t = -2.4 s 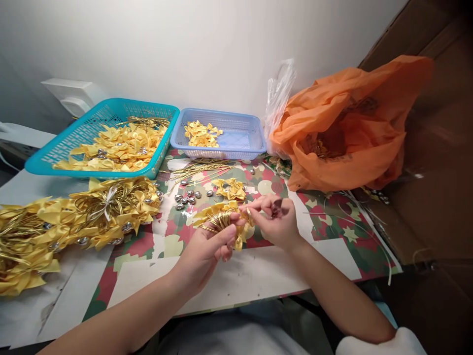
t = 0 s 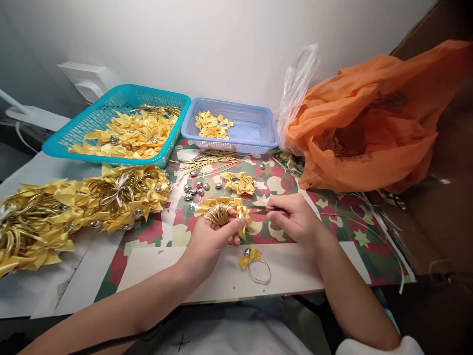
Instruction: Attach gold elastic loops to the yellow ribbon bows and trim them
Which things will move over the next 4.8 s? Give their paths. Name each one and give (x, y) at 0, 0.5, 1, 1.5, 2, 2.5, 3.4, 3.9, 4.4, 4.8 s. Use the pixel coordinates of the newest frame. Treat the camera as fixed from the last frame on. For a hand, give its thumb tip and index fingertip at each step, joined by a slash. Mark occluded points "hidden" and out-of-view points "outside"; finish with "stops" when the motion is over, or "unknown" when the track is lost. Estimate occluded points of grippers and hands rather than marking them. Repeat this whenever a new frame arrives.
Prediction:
pink-handled thread snips: (268, 209) (265, 213) (265, 213) (269, 209) (271, 200) (280, 195) (251, 230) (282, 190) (281, 206) (293, 216)
yellow bow with bell and gold loop: (251, 258) (251, 258) (251, 258) (251, 258) (251, 258) (251, 258) (246, 249) (254, 221) hidden hidden
left hand: (249, 217)/(237, 218) (251, 219)/(238, 219) (251, 219)/(239, 221) (252, 221)/(244, 218) (252, 222)/(248, 219) (251, 217)/(240, 231) (230, 199)/(221, 215) (247, 218)/(239, 221) (259, 228)/(254, 223) (252, 226)/(240, 220)
right hand: (264, 213)/(281, 221) (254, 215)/(277, 223) (254, 212)/(277, 224) (260, 215)/(281, 220) (251, 215)/(272, 214) (257, 222)/(281, 212) (261, 247)/(268, 240) (260, 222)/(282, 207) (252, 224)/(275, 226) (258, 218)/(281, 233)

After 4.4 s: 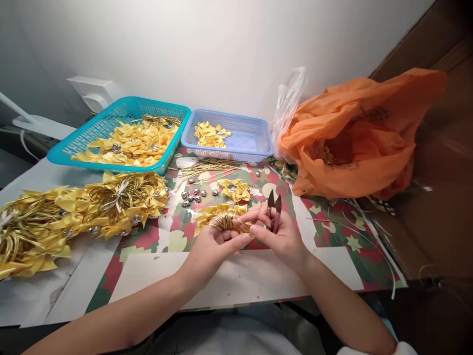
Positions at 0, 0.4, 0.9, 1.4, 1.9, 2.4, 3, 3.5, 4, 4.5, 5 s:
bunch of yellow bows with gold loops: (222, 220) (216, 218) (236, 233) (224, 223) (225, 222) (230, 227) (227, 224) (232, 229) (233, 227) stops
pink-handled thread snips: (274, 211) (286, 221) (263, 203) (294, 214) (266, 236) (256, 238) (288, 225) (277, 238) (276, 198) (307, 192) (307, 199)
yellow bow with bell and gold loop: hidden hidden hidden (248, 263) (248, 263) (249, 265) (255, 231) hidden hidden hidden hidden
yellow bow with bell and gold loop: (241, 191) (241, 191) (241, 191) (241, 191) (241, 191) (241, 191) (241, 191) (241, 191) (247, 191) (262, 203) (260, 207)
left hand: (253, 233)/(249, 229) (246, 231)/(235, 225) (250, 230)/(238, 248) (248, 227)/(244, 227) (247, 229)/(236, 245) (241, 219)/(236, 229) (248, 226)/(247, 228) (251, 233)/(247, 239) (249, 231)/(246, 229) (247, 233)/(246, 226) (245, 227)/(248, 233)
right hand: (246, 229)/(269, 231) (253, 223)/(274, 237) (254, 208)/(264, 211) (259, 211)/(287, 223) (241, 238)/(268, 243) (258, 264)/(268, 250) (268, 223)/(287, 233) (250, 239)/(275, 247) (259, 195)/(274, 204) (275, 194)/(293, 206) (272, 202)/(292, 214)

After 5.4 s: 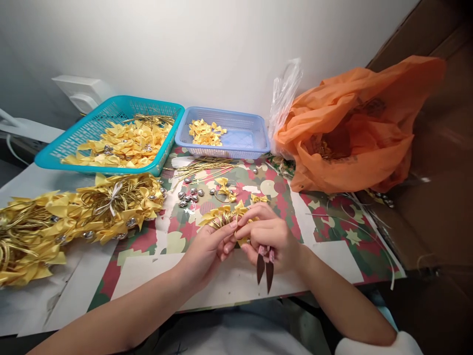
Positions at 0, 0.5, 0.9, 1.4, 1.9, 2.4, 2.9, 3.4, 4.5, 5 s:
bunch of yellow bows with gold loops: (224, 219) (234, 222) (232, 227) (235, 227) (224, 220) (226, 221) (238, 228) (236, 226) (212, 207) (221, 214)
pink-handled thread snips: (265, 264) (267, 200) (297, 187) (301, 196) (260, 252) (247, 277) (261, 194) (273, 192) (304, 195) (289, 204)
yellow bow with bell and gold loop: (259, 199) (258, 199) (258, 206) (256, 209) hidden hidden hidden hidden hidden hidden
yellow bow with bell and gold loop: (224, 188) (224, 188) (224, 188) (224, 188) (224, 188) (224, 188) (224, 188) (244, 190) (264, 181) (248, 196)
left hand: (243, 222)/(235, 240) (239, 217)/(238, 233) (241, 219)/(233, 232) (235, 216)/(233, 231) (244, 221)/(241, 238) (244, 225)/(230, 240) (243, 219)/(239, 241) (239, 216)/(236, 238) (230, 211)/(227, 207) (237, 214)/(236, 218)
right hand: (245, 243)/(259, 258) (269, 205)/(280, 210) (265, 197)/(291, 204) (264, 202)/(293, 211) (242, 238)/(266, 246) (243, 251)/(253, 261) (247, 190)/(244, 195) (257, 183)/(244, 182) (295, 179)/(272, 172) (279, 188)/(257, 185)

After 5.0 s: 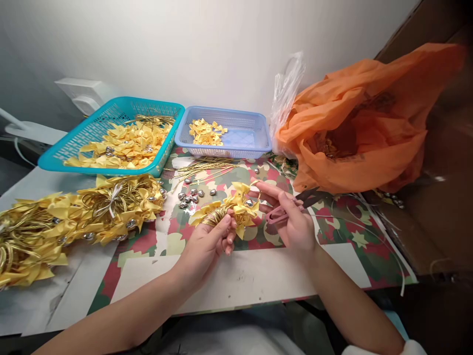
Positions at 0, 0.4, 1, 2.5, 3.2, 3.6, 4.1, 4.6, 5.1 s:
bunch of yellow bows with gold loops: (220, 216) (221, 213) (221, 214) (219, 214) (219, 198) (224, 199) (223, 206) (224, 212) (224, 212)
pink-handled thread snips: (290, 206) (291, 206) (298, 203) hidden hidden (277, 203) stops
yellow bow with bell and gold loop: (246, 198) (242, 197) (257, 186) hidden hidden hidden hidden hidden hidden
left hand: (236, 216)/(236, 219) (234, 212)/(228, 225) (233, 211)/(226, 225) (235, 215)/(232, 213) (246, 207)/(240, 217) (248, 213)/(244, 216) (240, 208)/(238, 207) (252, 219)/(243, 221) (249, 220)/(240, 225)
right hand: (279, 189)/(257, 185) (281, 189)/(255, 186) (289, 185)/(268, 181) (268, 190)/(265, 191) (233, 220)/(242, 212) (244, 209)/(241, 211) (253, 203)/(249, 212) (247, 210)/(256, 213) (243, 218)/(254, 214)

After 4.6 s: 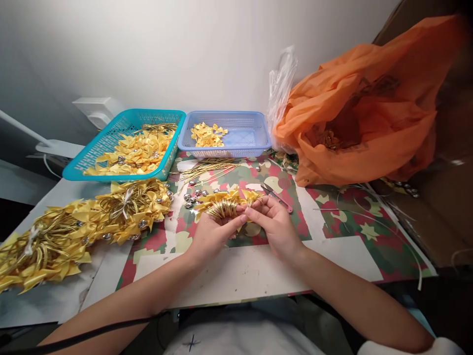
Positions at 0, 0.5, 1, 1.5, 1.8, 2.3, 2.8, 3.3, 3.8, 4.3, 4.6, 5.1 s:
left hand: (253, 215)/(245, 217) (250, 216)/(242, 222) (244, 211)/(246, 221) (248, 213)/(243, 221) (248, 216)/(245, 216) (247, 216)/(243, 215) (249, 219)/(247, 216) (242, 211)/(236, 206) (248, 217)/(245, 218) (250, 223)/(247, 216) (249, 223)/(247, 217) (243, 217)/(253, 209)
right hand: (247, 206)/(257, 209) (244, 214)/(255, 210) (252, 202)/(258, 199) (240, 215)/(257, 205) (243, 213)/(257, 206) (244, 211)/(257, 204) (241, 217)/(255, 207) (244, 212)/(253, 203) (240, 217)/(253, 203) stops

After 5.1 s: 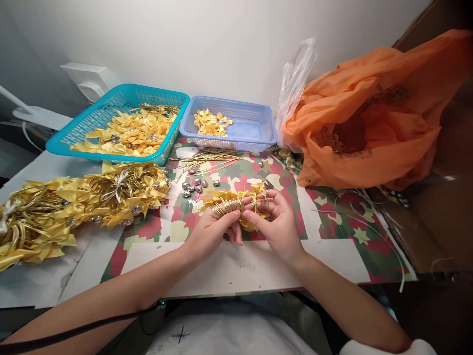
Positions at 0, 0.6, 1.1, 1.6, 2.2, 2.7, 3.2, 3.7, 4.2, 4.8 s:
bunch of yellow bows with gold loops: (232, 206) (238, 205) (238, 204) (239, 204) (240, 203) (240, 204) (241, 205) (242, 206) stops
left hand: (244, 211)/(254, 204) (249, 213)/(253, 229) (247, 216)/(248, 228) (241, 215)/(253, 230) (240, 214)/(263, 221) (241, 217)/(265, 225) (240, 217)/(265, 226) (237, 218)/(262, 232) (236, 218)/(260, 234) (233, 216)/(265, 224)
right hand: (244, 211)/(257, 201) (242, 214)/(258, 202) (247, 211)/(259, 200) (251, 210)/(257, 201) (250, 211)/(258, 204) (241, 218)/(260, 206) (242, 217)/(260, 204) (238, 219)/(260, 204) (239, 218)/(260, 204) (243, 218)/(260, 203)

